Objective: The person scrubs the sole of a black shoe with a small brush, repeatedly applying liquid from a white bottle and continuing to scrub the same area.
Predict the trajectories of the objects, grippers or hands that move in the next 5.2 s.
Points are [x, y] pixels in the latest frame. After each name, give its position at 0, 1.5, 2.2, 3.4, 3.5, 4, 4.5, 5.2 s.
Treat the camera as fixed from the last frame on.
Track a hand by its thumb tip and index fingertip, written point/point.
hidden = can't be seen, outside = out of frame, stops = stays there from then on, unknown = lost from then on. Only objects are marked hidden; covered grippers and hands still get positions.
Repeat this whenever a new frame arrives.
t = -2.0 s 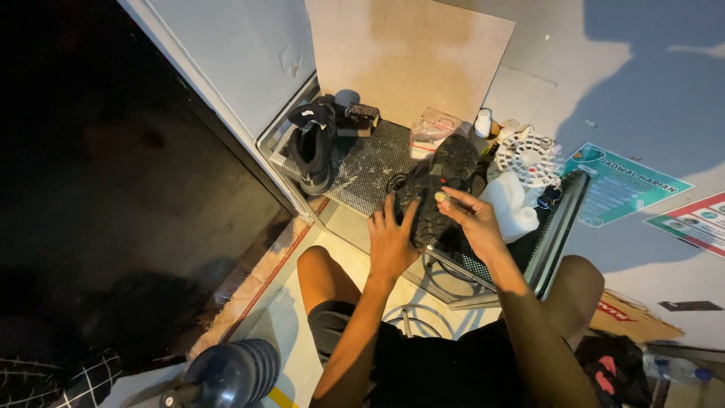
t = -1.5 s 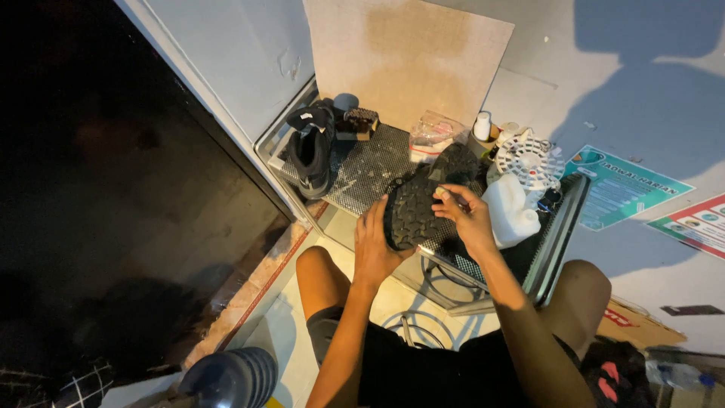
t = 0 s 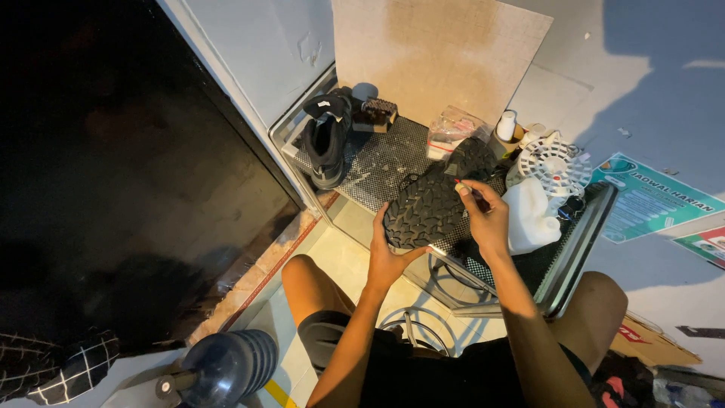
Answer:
black shoe with treaded sole: [436, 202] [437, 194] [445, 186] [453, 185] stops
small pale yellowish scrubber: [460, 188] [427, 212] hidden [445, 218] [447, 219] [448, 217] stops
left hand: [432, 249]/[384, 201] [442, 241]/[393, 196] [436, 223]/[406, 185] [442, 222]/[416, 180] [443, 222]/[415, 180] [438, 226]/[416, 181] [435, 226]/[416, 177] [440, 219]/[422, 205]
right hand: [463, 187]/[463, 183] [429, 212]/[426, 208] [422, 227]/[418, 217] [428, 224]/[426, 208] [427, 224]/[427, 208] [427, 224]/[425, 213] [428, 223]/[432, 207] [424, 216]/[428, 192]

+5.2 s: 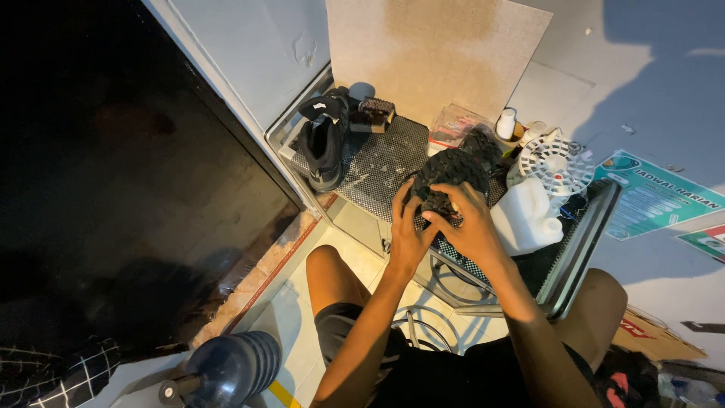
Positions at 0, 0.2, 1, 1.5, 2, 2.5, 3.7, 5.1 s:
black shoe with treaded sole: [455, 175] [456, 173] [452, 175] [464, 182] [469, 186] [468, 184] [453, 181] [450, 183]
small pale yellowish scrubber: [454, 206] [458, 204] [446, 192] [455, 204] [462, 213] [459, 211] [452, 162] hidden
left hand: [443, 213]/[424, 199] [443, 214]/[423, 203] [455, 218]/[441, 188] [467, 230]/[454, 196] [470, 237]/[458, 205] [467, 237]/[454, 204] [457, 223]/[411, 180] [458, 226]/[409, 185]
right hand: [426, 210]/[430, 186] [430, 208]/[436, 186] [448, 185]/[443, 179] [459, 195]/[462, 194] [500, 214]/[494, 207] [486, 247]/[489, 241] [458, 194]/[457, 190] [481, 205]/[462, 197]

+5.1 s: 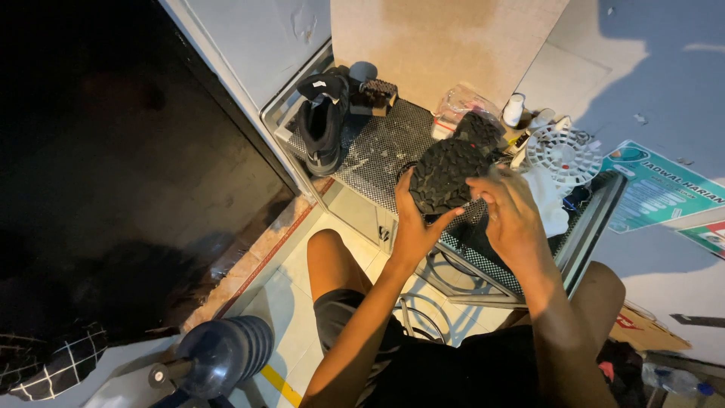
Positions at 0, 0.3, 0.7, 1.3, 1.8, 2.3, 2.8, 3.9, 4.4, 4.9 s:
small pale yellowish scrubber: hidden [527, 200] [526, 182] [516, 172] [511, 167] [521, 168] [516, 167] hidden hidden hidden
right hand: [487, 189]/[467, 180] [455, 201]/[450, 200] [448, 196]/[448, 200] [448, 198]/[439, 202] [443, 195]/[432, 199] [451, 191]/[437, 195] [450, 194]/[433, 194] [456, 197]/[435, 199] [452, 195]/[442, 193] [474, 191]/[465, 190]

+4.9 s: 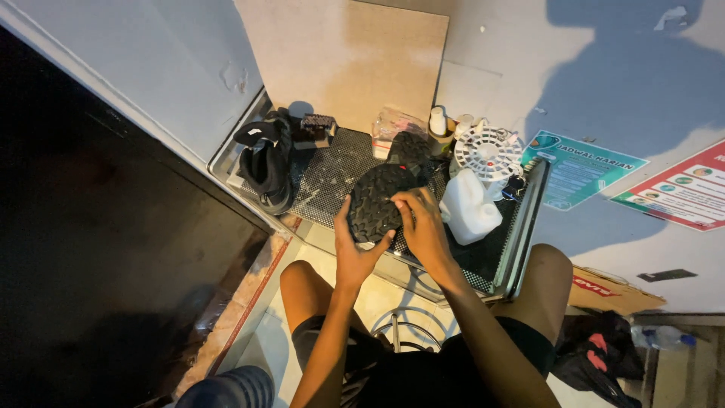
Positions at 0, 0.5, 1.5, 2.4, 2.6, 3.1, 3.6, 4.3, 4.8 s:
right hand: [399, 202]/[393, 202] [405, 203]/[398, 202] [423, 210]/[421, 205] [443, 168]/[433, 178] [448, 170]/[438, 186] [450, 164]/[442, 166] [439, 174]/[437, 161] [444, 167]/[444, 167] [435, 138]/[435, 154]

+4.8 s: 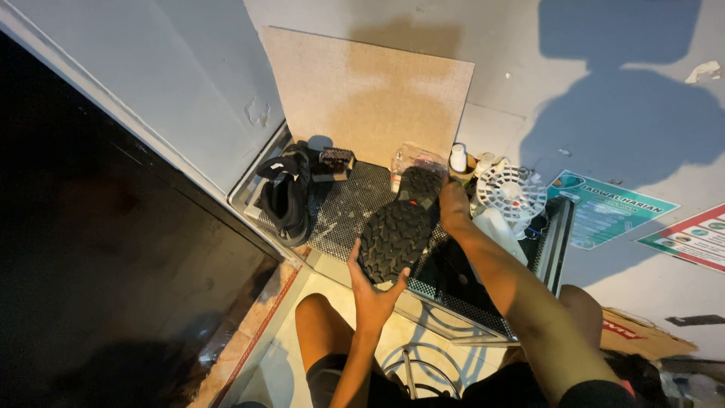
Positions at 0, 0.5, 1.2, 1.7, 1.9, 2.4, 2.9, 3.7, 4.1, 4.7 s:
black shoe with treaded sole: [400, 229] [396, 226] [395, 226] [400, 225] [403, 223] [404, 221] [409, 212] stops
thin dark needle tool with thread: hidden hidden [453, 140] [435, 174] [431, 179] [426, 196] [397, 242] [403, 231] [405, 226] [400, 222]
left hand: [409, 269]/[357, 238] [404, 264]/[352, 235] [405, 261]/[353, 233] [408, 258]/[358, 229] [410, 256]/[360, 228] [413, 256]/[362, 226] [422, 253]/[373, 215] [425, 251]/[376, 213] [425, 251]/[374, 212] [395, 234]/[392, 223]
right hand: [451, 174]/[451, 189] [448, 188]/[446, 186] [450, 154]/[454, 149] [434, 180]/[434, 175] [429, 187]/[432, 183] [424, 201]/[425, 193] [400, 244]/[396, 239] [399, 239]/[396, 228] [403, 231]/[404, 221] [400, 226]/[398, 218]

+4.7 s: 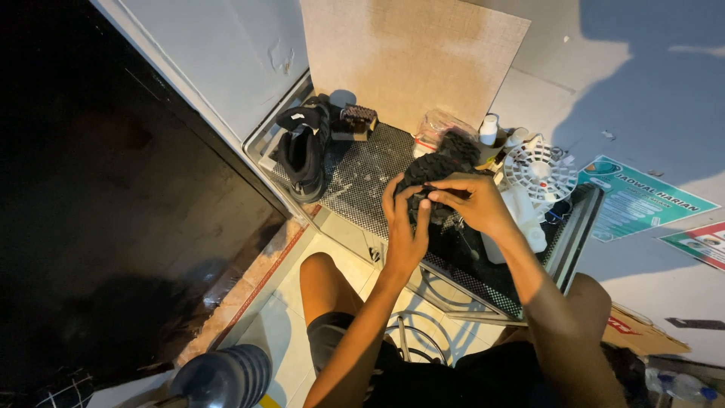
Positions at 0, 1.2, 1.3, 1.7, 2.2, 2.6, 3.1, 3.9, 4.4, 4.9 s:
thin dark needle tool with thread: [431, 189] [436, 183] [440, 176] [476, 156] [541, 113] [436, 184] hidden hidden hidden hidden
left hand: [425, 201]/[422, 189] [421, 196]/[418, 196] [422, 197]/[419, 196] [447, 205]/[423, 183] [452, 212]/[411, 177] [456, 220]/[414, 177] [453, 220]/[417, 177] [454, 220]/[418, 178] [451, 219]/[418, 177] [448, 219]/[419, 176]
right hand: [431, 193]/[429, 185] [436, 187]/[436, 184] [440, 178]/[440, 175] [476, 156]/[475, 151] [538, 120]/[537, 117] [448, 186]/[436, 186] [434, 205]/[438, 208] [431, 204]/[423, 206] [439, 207]/[434, 204] [439, 209]/[434, 209]

